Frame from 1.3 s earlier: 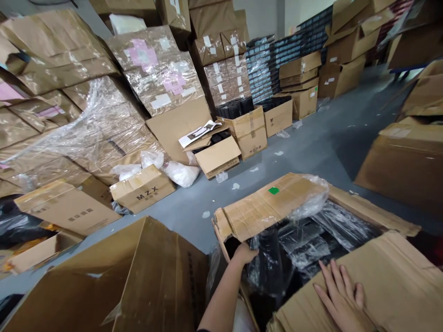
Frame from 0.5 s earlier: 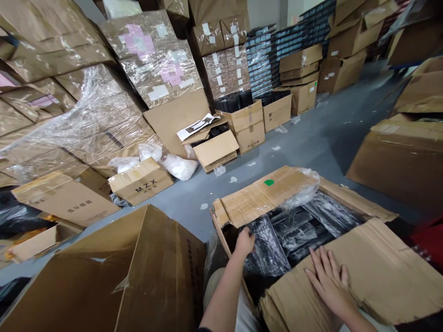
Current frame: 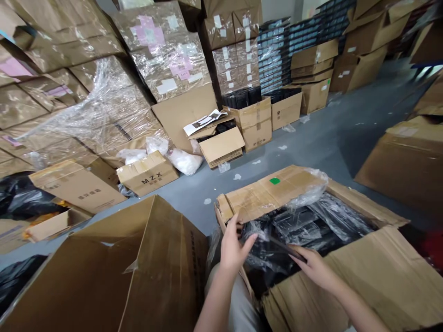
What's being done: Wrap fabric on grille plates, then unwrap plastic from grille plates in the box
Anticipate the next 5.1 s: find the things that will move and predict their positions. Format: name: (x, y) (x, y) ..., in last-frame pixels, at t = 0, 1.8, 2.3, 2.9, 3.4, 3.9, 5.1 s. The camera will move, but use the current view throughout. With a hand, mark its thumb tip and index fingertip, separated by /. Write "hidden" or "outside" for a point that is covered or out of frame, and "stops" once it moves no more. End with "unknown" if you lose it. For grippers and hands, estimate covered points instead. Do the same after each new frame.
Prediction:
black grille plate: (276, 247) (285, 245) (317, 230) (316, 224) stops
clear plastic bag: (267, 242) (273, 236) (249, 244) hidden hidden hidden hidden
clear plastic bag: hidden hidden hidden hidden (268, 251) (267, 240) (261, 241)
left hand: (256, 236)/(250, 223) (242, 213)/(245, 219) (242, 226)/(240, 228) (259, 247)/(259, 239) (248, 231)/(249, 233) (238, 226)/(241, 229) (231, 214)/(236, 219)
right hand: (288, 255)/(279, 250) (304, 255)/(299, 251) (336, 238)/(340, 236) (325, 241)/(323, 231) (286, 258)/(287, 264) (294, 247)/(292, 247) (291, 269)/(285, 258)

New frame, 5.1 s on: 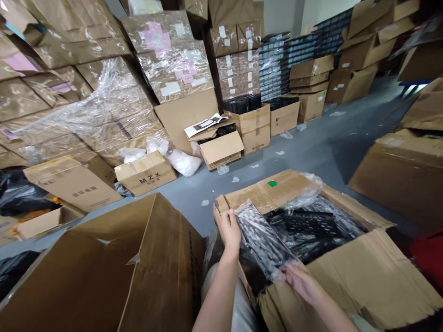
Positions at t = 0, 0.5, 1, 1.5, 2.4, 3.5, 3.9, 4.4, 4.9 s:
black grille plate: (263, 242) (268, 243) (315, 222) (313, 222) (317, 223) stops
black grille plate: hidden hidden hidden hidden (269, 238) (273, 238) (276, 228) (267, 230) (261, 238)
clear plastic bag: (260, 238) (253, 231) (244, 234) hidden hidden hidden hidden hidden hidden
clear plastic bag: hidden hidden hidden hidden (266, 231) (239, 230) (253, 252) (248, 249) (246, 254)
left hand: (231, 212)/(236, 217) (227, 206)/(232, 210) (265, 253)/(265, 247) unknown
right hand: (287, 265)/(282, 255) (286, 254)/(282, 252) (335, 220)/(341, 223) (335, 222)/(336, 220) (279, 231)/(280, 234) (281, 235)/(280, 231) (286, 233)/(289, 232) (276, 237)/(280, 237) (269, 239)/(272, 238)

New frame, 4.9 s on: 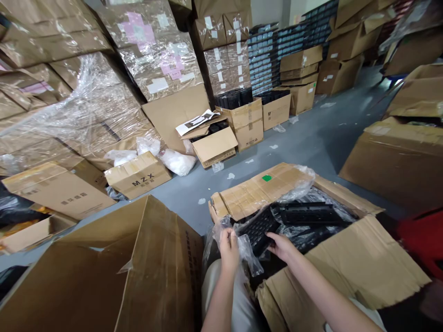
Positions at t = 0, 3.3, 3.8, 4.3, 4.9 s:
black grille plate: (258, 233) (255, 246) (252, 250) (245, 239) (301, 206)
clear plastic bag: (242, 251) (201, 242) hidden hidden hidden
left hand: (235, 232)/(236, 236) (202, 259)/(205, 256) (214, 236)/(212, 228) (234, 235)/(236, 232) (252, 247)/(248, 241)

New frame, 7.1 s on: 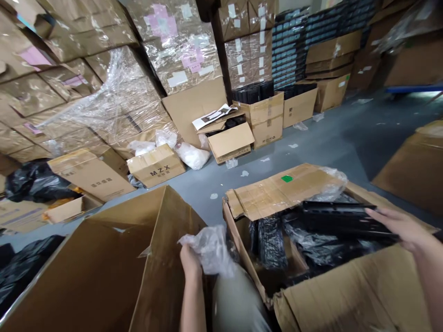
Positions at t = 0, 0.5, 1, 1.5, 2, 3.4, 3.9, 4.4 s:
black grille plate: (271, 242) (271, 242) (271, 242) (266, 240) (272, 247) (287, 242) (344, 217) (335, 216)
black grille plate: hidden hidden hidden hidden hidden hidden (265, 240) (274, 251)
clear plastic bag: (211, 249) (221, 243) hidden hidden hidden hidden hidden hidden
clear plastic bag: (271, 242) (271, 242) (271, 242) (266, 240) (269, 245) (240, 230) (237, 247) (240, 254)
left hand: (193, 240)/(199, 241) (213, 235)/(213, 231) (223, 234)/(223, 233) (241, 242)/(242, 242) (253, 253)/(255, 250) (213, 214)/(215, 221) (262, 236)/(255, 227) (259, 245)/(263, 245)

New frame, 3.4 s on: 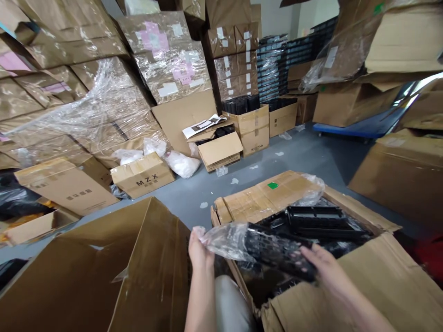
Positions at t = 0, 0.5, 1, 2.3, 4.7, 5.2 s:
black grille plate: (273, 250) (324, 222) (316, 221) (316, 221) hidden hidden
black grille plate: hidden (254, 249) (263, 261) (261, 255) hidden (319, 226)
clear plastic bag: (227, 241) (226, 258) (229, 266) hidden hidden hidden
clear plastic bag: hidden hidden (263, 261) (254, 249) hidden (228, 290)
left hand: (200, 225)/(203, 232) (251, 245)/(244, 236) (249, 255)/(253, 255) (242, 236)/(243, 246) unknown
right hand: (303, 246)/(303, 248) (349, 210)/(352, 216) unknown

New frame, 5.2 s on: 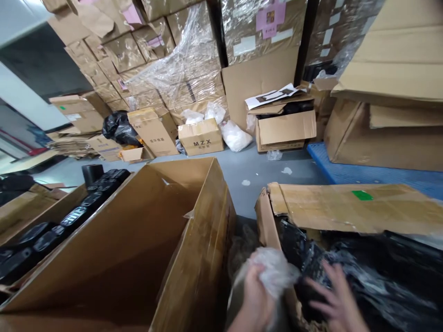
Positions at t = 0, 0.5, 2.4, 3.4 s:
black grille plate in plastic: (301, 258) (301, 258) (301, 258) (321, 262)
clear plastic bag: (273, 270) (300, 271) hidden hidden
left hand: (263, 269)/(267, 257) (288, 276)/(298, 279) unknown

